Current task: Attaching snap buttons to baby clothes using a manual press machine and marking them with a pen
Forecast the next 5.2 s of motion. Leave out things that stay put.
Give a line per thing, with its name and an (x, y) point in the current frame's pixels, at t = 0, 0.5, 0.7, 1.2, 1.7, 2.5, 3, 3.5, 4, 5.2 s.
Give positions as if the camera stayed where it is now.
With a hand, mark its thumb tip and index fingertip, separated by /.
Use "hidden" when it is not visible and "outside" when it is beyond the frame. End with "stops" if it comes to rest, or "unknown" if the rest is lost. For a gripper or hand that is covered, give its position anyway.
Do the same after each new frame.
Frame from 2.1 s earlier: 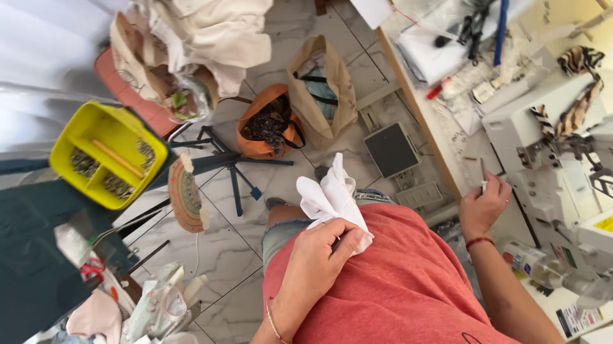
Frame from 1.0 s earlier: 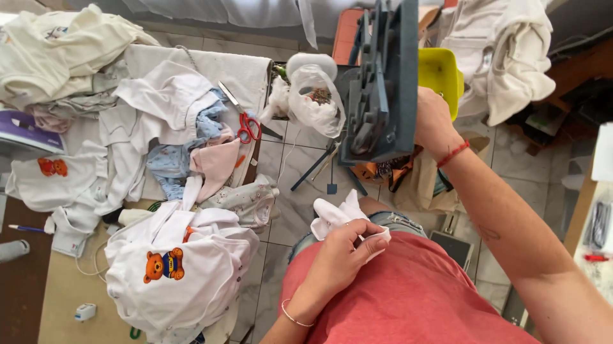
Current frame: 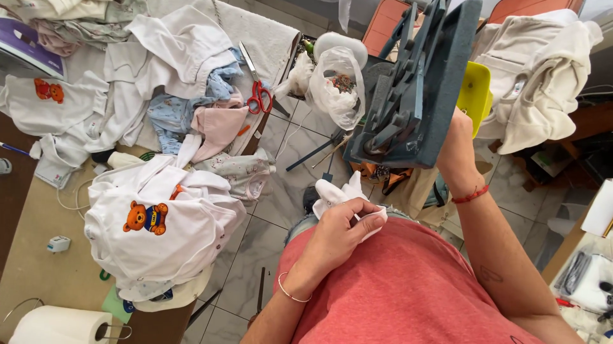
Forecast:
white baby garment with orange print: (345, 199) (353, 192) (354, 190) (357, 190) (354, 193) (353, 195) (352, 193) (342, 196) (344, 197) (362, 178)
left hand: (383, 218)/(383, 214) (389, 213)/(388, 209) (387, 213)/(386, 216) (390, 214)/(389, 216) (391, 215)/(389, 212) (389, 218)/(388, 214) (389, 216)/(387, 212) (383, 216)/(382, 212) (381, 218)/(381, 212) (353, 163)/(356, 163)
right hand: (378, 152)/(371, 150) (383, 160)/(385, 154) (392, 152)/(390, 143) (442, 132)/(444, 132) (444, 135)/(444, 130) (456, 122)/(450, 116) (423, 127)/(418, 127) (392, 160)/(379, 164) (389, 190)/(363, 205) (371, 163)/(369, 157)

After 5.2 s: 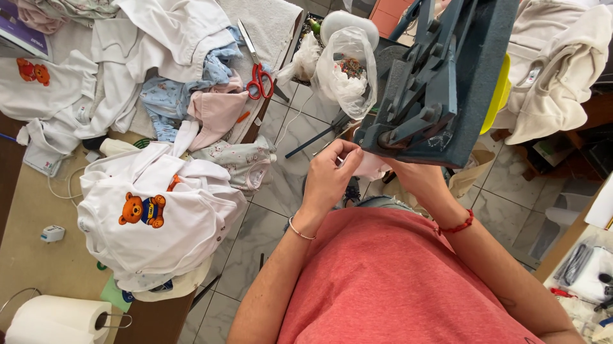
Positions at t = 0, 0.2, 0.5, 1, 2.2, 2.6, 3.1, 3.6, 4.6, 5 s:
white baby garment with orange print: (368, 166) (364, 159) (361, 157) (343, 135) (364, 176) (381, 189) (370, 180) (362, 185) (369, 183) (361, 182)
left hand: (359, 151)/(361, 151) (356, 147)/(358, 147) (356, 146)/(357, 148) (352, 145)/(351, 146) (352, 172)/(358, 175) (397, 203)/(391, 193) (399, 199)/(403, 198) (389, 197)/(389, 196) stops
right hand: (377, 151)/(375, 144) (373, 147)/(371, 140) (370, 143)/(368, 137) (373, 146)/(371, 142) (396, 194)/(396, 173) (412, 204)/(410, 180) (451, 119)/(444, 123) (421, 108)/(422, 108) (457, 117)/(459, 117) (463, 118)/(463, 116)

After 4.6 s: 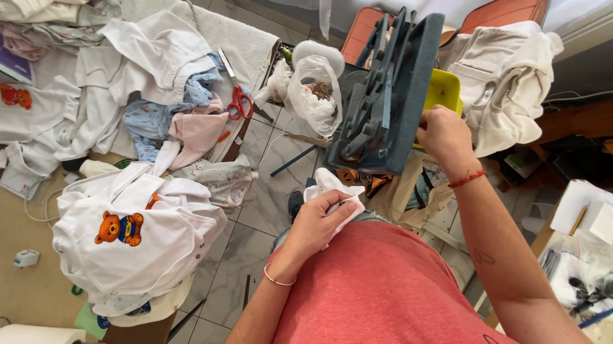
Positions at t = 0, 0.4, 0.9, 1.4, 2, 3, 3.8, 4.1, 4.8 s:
white baby garment with orange print: (333, 191) (326, 190) (326, 193) (322, 191) (311, 196) (327, 205) (331, 171) (329, 174) (311, 153)
left hand: (354, 205)/(357, 205) (350, 207)/(354, 205) (348, 203)/(351, 201) (345, 203)/(348, 202) (336, 201)/(338, 199) (336, 214)/(342, 211) (323, 161)/(325, 162) (321, 160)/(324, 160) (306, 160)/(310, 165)
right hand: (417, 129)/(419, 129) (422, 130)/(422, 129) (416, 125)/(418, 125) (407, 128)/(405, 129) (338, 156)/(333, 159) (356, 202)/(350, 205) (344, 164)/(344, 148) (347, 167)/(347, 151) (361, 177)/(352, 165)

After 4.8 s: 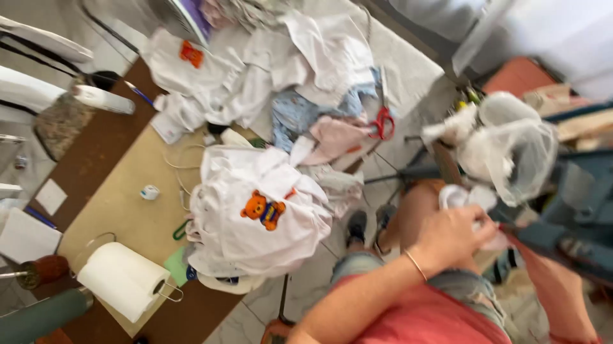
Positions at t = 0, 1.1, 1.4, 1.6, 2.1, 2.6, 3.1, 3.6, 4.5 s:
white baby garment with orange print: (471, 210) (325, 247) (261, 194) (275, 191) (266, 183) stops
light blue printed baby shirt: (306, 110) (306, 110) (306, 110) (306, 110) (306, 110) (319, 70) (332, 64) (378, 165) (438, 292)
left hand: (489, 225)/(481, 228) (270, 230)/(275, 226) (219, 203)/(156, 207) (271, 167)/(262, 153) (361, 127)/(351, 109) (298, 68)/(282, 48) (317, 53)/(314, 48) (344, 137)/(340, 138) (405, 307)/(390, 288)
right hand: (503, 250)/(499, 234) (445, 296)/(436, 283) (429, 294)/(417, 287) (422, 270)/(411, 265) (392, 229)/(385, 224) (395, 228)/(388, 222) (407, 200)/(398, 187) (431, 233)/(443, 143) (519, 312)/(518, 303)

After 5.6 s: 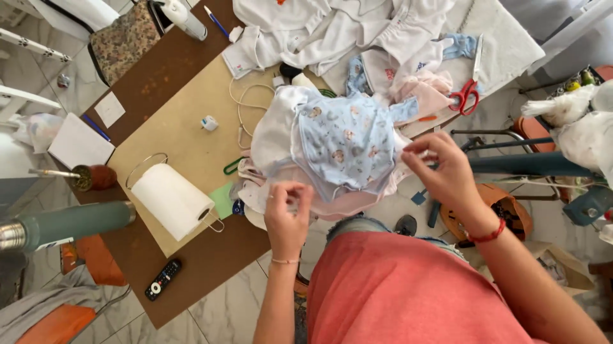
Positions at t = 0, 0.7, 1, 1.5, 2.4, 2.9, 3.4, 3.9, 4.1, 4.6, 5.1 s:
light blue printed baby shirt: (347, 141) (358, 141) (352, 142) (357, 129) (365, 116) (449, 24) (410, 84) stops
left hand: (312, 188)/(303, 190) (281, 144)/(277, 157) (247, 128)/(237, 129) (353, 171)/(381, 160) (305, 122)/(305, 118) (364, 126)/(364, 106) (358, 127)/(354, 109) (360, 130)/(358, 113) (380, 145)/(384, 137) (570, 298)/(561, 301) outside
right hand: (404, 156)/(406, 148) (397, 163)/(405, 164) (392, 178)/(405, 133) (395, 183)/(384, 158) (429, 83)/(430, 65) (431, 78)/(417, 60) (428, 190)/(419, 183) (445, 201)/(437, 190) (462, 225)/(456, 209) (565, 327)/(557, 308) outside

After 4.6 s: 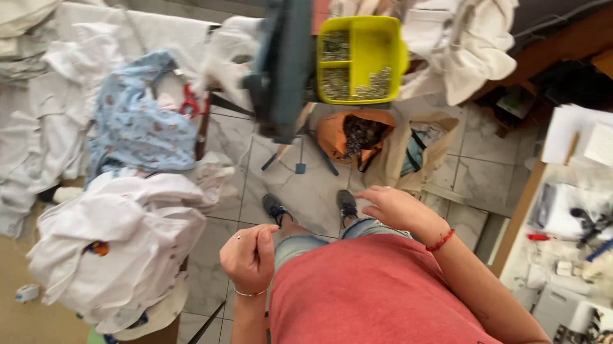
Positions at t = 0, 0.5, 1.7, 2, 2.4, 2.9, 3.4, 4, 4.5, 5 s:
cream baby garment: (474, 48) (474, 48) (474, 48) (474, 48) (474, 48) (535, 8) (481, 153) (307, 225) (128, 282) (65, 259)
left hand: (260, 230)/(273, 230) (382, 228)/(386, 230) (408, 239)/(412, 240) (411, 241)/(411, 244) (417, 246)/(416, 251) (401, 229)/(404, 234) (470, 186)/(443, 147) (293, 280)/(299, 256) outside/(61, 292) (61, 248)/(23, 239)
right hand: (363, 211)/(357, 199) (428, 222)/(419, 201) (434, 225)/(425, 205) (437, 167)/(434, 152) (433, 79)/(479, 41) (563, 0)/outside (494, 185)/(483, 152) (333, 250)/(322, 194) (157, 270)/(155, 248) (157, 231)/(141, 226)

